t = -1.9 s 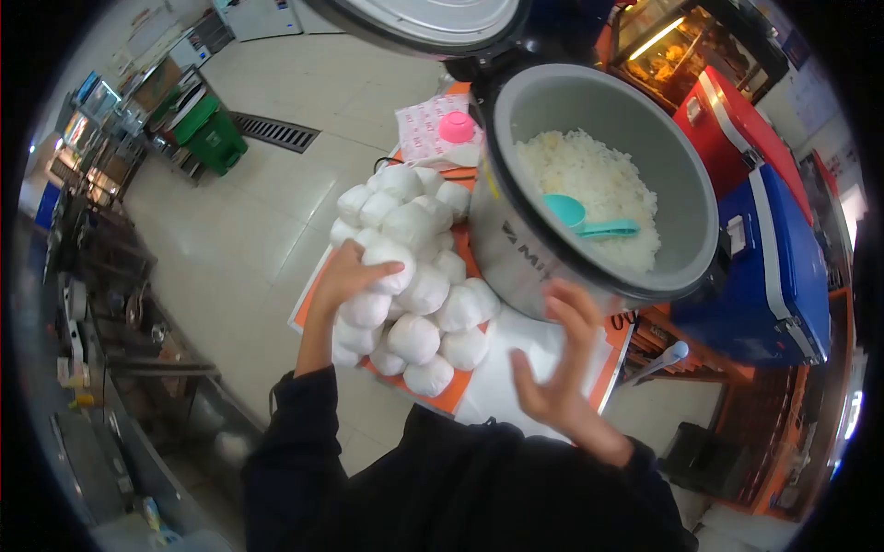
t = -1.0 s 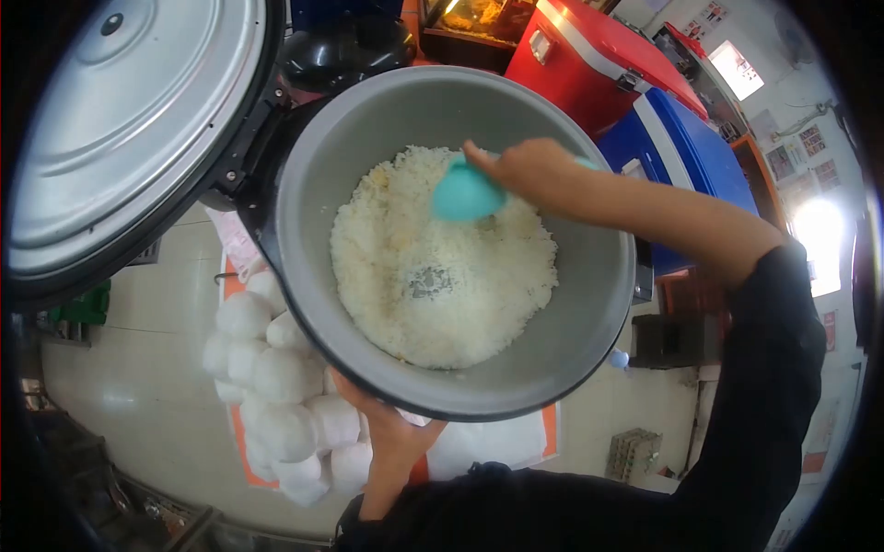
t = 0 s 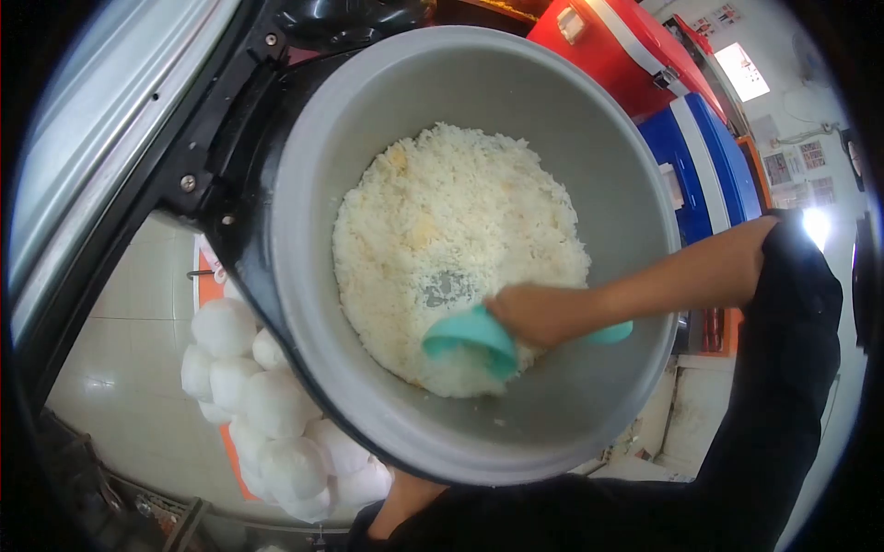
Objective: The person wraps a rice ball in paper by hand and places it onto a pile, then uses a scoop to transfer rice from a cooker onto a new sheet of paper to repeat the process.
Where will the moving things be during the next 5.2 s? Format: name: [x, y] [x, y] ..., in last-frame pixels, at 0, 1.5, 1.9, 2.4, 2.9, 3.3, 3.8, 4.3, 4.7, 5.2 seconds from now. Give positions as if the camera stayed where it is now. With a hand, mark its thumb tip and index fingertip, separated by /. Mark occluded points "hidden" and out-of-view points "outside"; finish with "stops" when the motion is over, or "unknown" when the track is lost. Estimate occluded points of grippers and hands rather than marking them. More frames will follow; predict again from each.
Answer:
teal plastic rice scoop: [472, 338] [502, 342] [477, 251] [457, 339] [463, 379] [461, 366] [399, 285] [440, 350] [665, 340] [502, 410]
molded mound of white rice: hidden hidden hidden [455, 367] [449, 415] [453, 401] [390, 308] [439, 383] [670, 367] [495, 416]
left hand: [466, 424]/[425, 395] [443, 417]/[408, 381] [438, 415]/[398, 380] [440, 423]/[416, 395] [440, 417]/[357, 370] [455, 417]/[351, 380] [457, 421]/[337, 381] [463, 424]/[342, 377] [488, 478]/[475, 469] [489, 469]/[458, 450]
right hand: [494, 314]/[500, 315] [487, 301]/[537, 326] [516, 239]/[521, 243] [461, 299]/[502, 324] [517, 369]/[524, 353] [500, 334]/[528, 378] [417, 282]/[428, 283] [472, 323]/[504, 364] [695, 345]/[702, 369] [517, 401]/[514, 414]

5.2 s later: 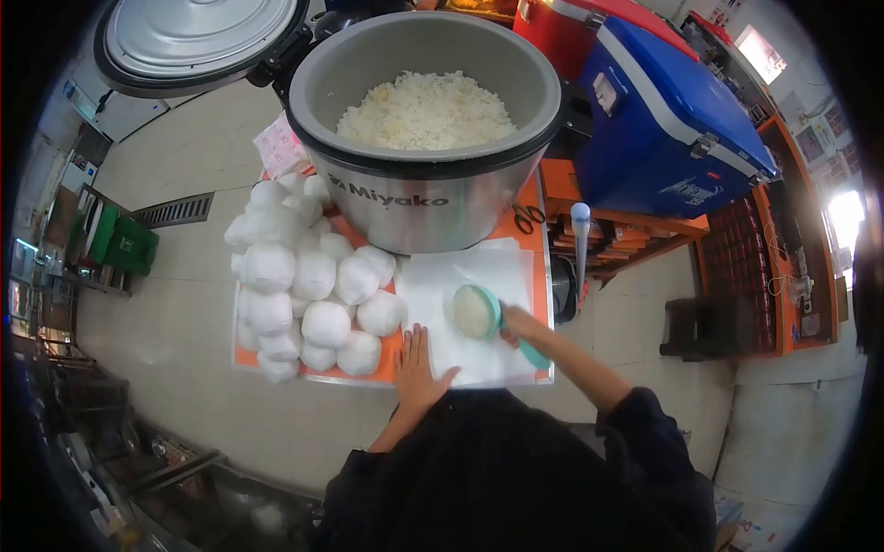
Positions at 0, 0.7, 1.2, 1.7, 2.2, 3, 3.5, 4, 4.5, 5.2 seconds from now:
teal plastic rice scoop: [482, 313] [470, 315] [490, 83] [426, 96] [485, 319] [482, 309] [486, 295] [511, 271] [551, 277] [420, 54]
white paper rice wrapper: [460, 315] [460, 315] [460, 315] [460, 315] [460, 315] [471, 321] [473, 321] [479, 318] [461, 316] [461, 316]
molded mound of white rice: [471, 312] [472, 315] [473, 318] [473, 318] [467, 318] [458, 318] [468, 307] [504, 269] [545, 273] [399, 115]
left hand: [457, 365]/[422, 326] [458, 367]/[422, 325] [432, 309]/[406, 280] [415, 286]/[399, 257] [432, 363]/[404, 340] [439, 345]/[428, 334] [439, 314]/[445, 305] [433, 327]/[438, 315] [469, 350]/[466, 319] [393, 263]/[345, 226]
right hand: [494, 299]/[494, 318] [471, 336]/[489, 319] [527, 118]/[535, 65] [436, 83]/[434, 58] [502, 333]/[510, 319] [501, 303]/[506, 292] [504, 288]/[506, 282] [519, 278]/[511, 289] [556, 288]/[559, 307] [436, 61]/[433, 44]

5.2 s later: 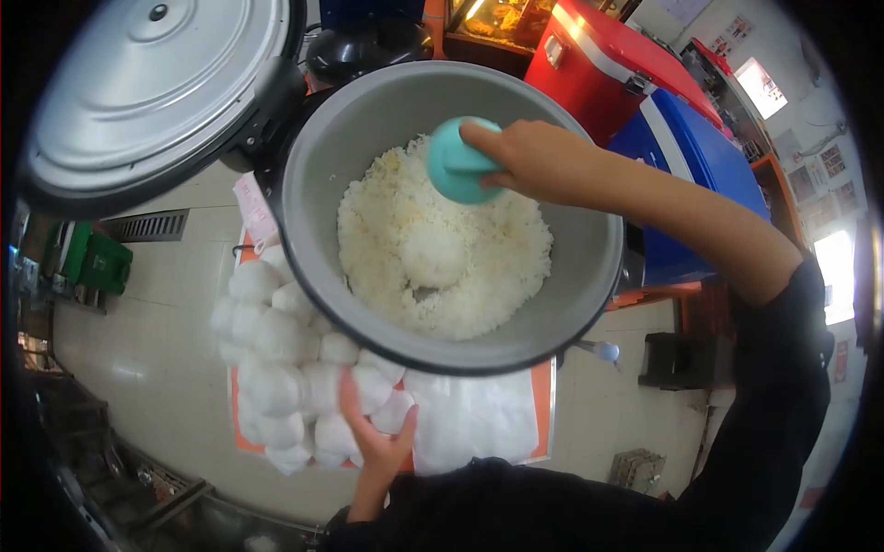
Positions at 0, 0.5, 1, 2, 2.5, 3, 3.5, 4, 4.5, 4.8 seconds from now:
teal plastic rice scoop: [466, 160] [432, 266] [447, 289] [460, 321] [426, 330] [382, 298] [476, 262] [376, 301] [471, 257] [550, 369]
molded mound of white rice: hidden hidden hidden [427, 317] [403, 329] [366, 311] [448, 266] [358, 306] [466, 272] [561, 410]
left hand: [420, 409]/[366, 377] [397, 367]/[382, 330] [401, 380]/[387, 360] [398, 358]/[383, 329] [392, 367]/[378, 341] [394, 364]/[375, 325] [396, 367]/[367, 316] [396, 352]/[384, 330] [407, 377]/[337, 345] [461, 444]/[457, 425]
right hand: [488, 179]/[483, 146] [451, 255]/[433, 261] [450, 242]/[446, 229] [451, 275]/[480, 308] [412, 257]/[443, 289] [373, 276]/[414, 304] [469, 253]/[498, 251] [368, 264]/[405, 302] [494, 254]/[522, 271] [595, 394]/[580, 424]

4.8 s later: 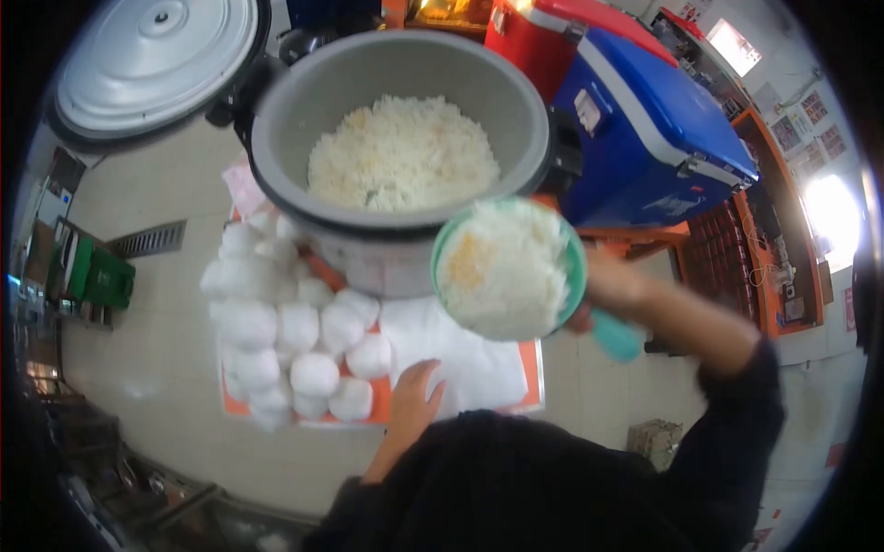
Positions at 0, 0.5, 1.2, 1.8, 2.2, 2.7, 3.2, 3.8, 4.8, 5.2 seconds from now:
teal plastic rice scoop: [511, 270] [461, 324] [450, 343] [390, 146] [447, 153] stops
molded mound of white rice: [504, 272] hidden hidden [460, 348] [460, 348] [460, 348] [460, 348] [460, 348] hidden hidden
left hand: [440, 381]/[434, 358] [461, 397]/[409, 362] [457, 407]/[404, 369] [429, 398]/[394, 375] [419, 391]/[408, 403] [416, 401]/[412, 414] [414, 413]/[412, 394] [400, 406]/[402, 402] [507, 384]/[469, 357] [512, 381]/[470, 355]
right hand: [535, 245]/[531, 289] [478, 329]/[488, 322] [460, 366]/[471, 341] [409, 147]/[391, 114] [490, 342]/[486, 330] [495, 288]/[503, 284] [531, 377]/[525, 357] [521, 385]/[515, 380] [454, 320]/[455, 300] [459, 327]/[451, 318]

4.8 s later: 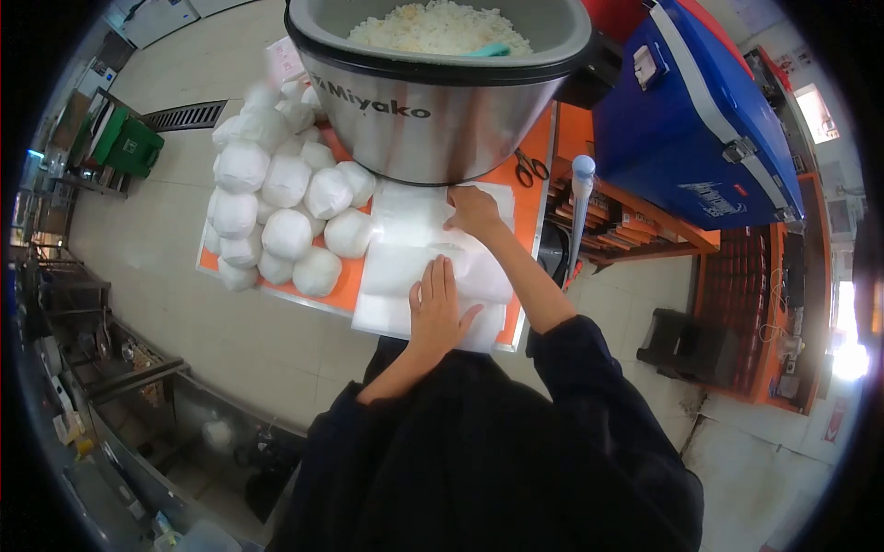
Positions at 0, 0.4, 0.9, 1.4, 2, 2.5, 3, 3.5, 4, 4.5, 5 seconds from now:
teal plastic rice scoop: [488, 51] [488, 51] [488, 51] [488, 51] [488, 51] [488, 51] [488, 51] [488, 51] [488, 51] [440, 94] [454, 63]
white paper rice wrapper: [439, 257] [440, 257] [441, 269] [446, 274] [451, 263] [453, 272] [453, 256] [391, 267] [202, 197] [261, 88] [273, 83]
left hand: [481, 305]/[449, 259] [487, 304]/[450, 257] [454, 310]/[442, 278] [429, 297]/[419, 261] [421, 246]/[423, 226] [424, 266]/[435, 234] [451, 281]/[419, 239] [370, 269]/[368, 248] [200, 192]/[202, 178] [263, 91]/[256, 80] [274, 94]/[285, 71]
right hand: [448, 223]/[455, 203] [449, 228]/[445, 218] [448, 285]/[444, 265] [463, 302]/[487, 275] [482, 269]/[485, 265] [476, 275]/[472, 269] [452, 263]/[468, 242] [376, 275]/[379, 234] [193, 230]/[178, 170] [445, 14]/[436, 14] [444, 23]/[454, 14]

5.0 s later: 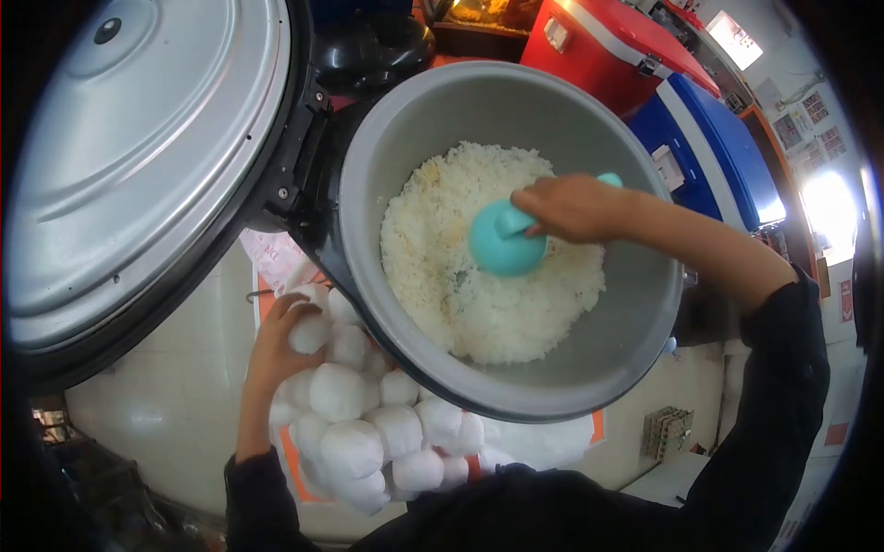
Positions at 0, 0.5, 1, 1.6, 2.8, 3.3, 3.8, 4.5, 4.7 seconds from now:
teal plastic rice scoop: [508, 237] [514, 235] [571, 233] [549, 306] [471, 336] [465, 306] [455, 342] [444, 328] [503, 254]
white paper rice wrapper: [307, 328] [312, 300] hidden hidden hidden hidden hidden hidden hidden
left hand: [321, 347]/[315, 310] [343, 256]/[339, 232] [357, 348]/[322, 285] [469, 434]/[413, 374] [420, 410]/[399, 381] [397, 419]/[385, 400] [428, 407]/[400, 370] [429, 405]/[398, 375] [432, 418]/[397, 382]
right hand: [533, 235]/[535, 212] [535, 228]/[535, 204] [568, 206]/[580, 203] [522, 276]/[553, 275] [499, 339]/[481, 313] [495, 308]/[475, 311] [506, 341]/[481, 346] [504, 328]/[468, 332] [530, 264]/[513, 233]

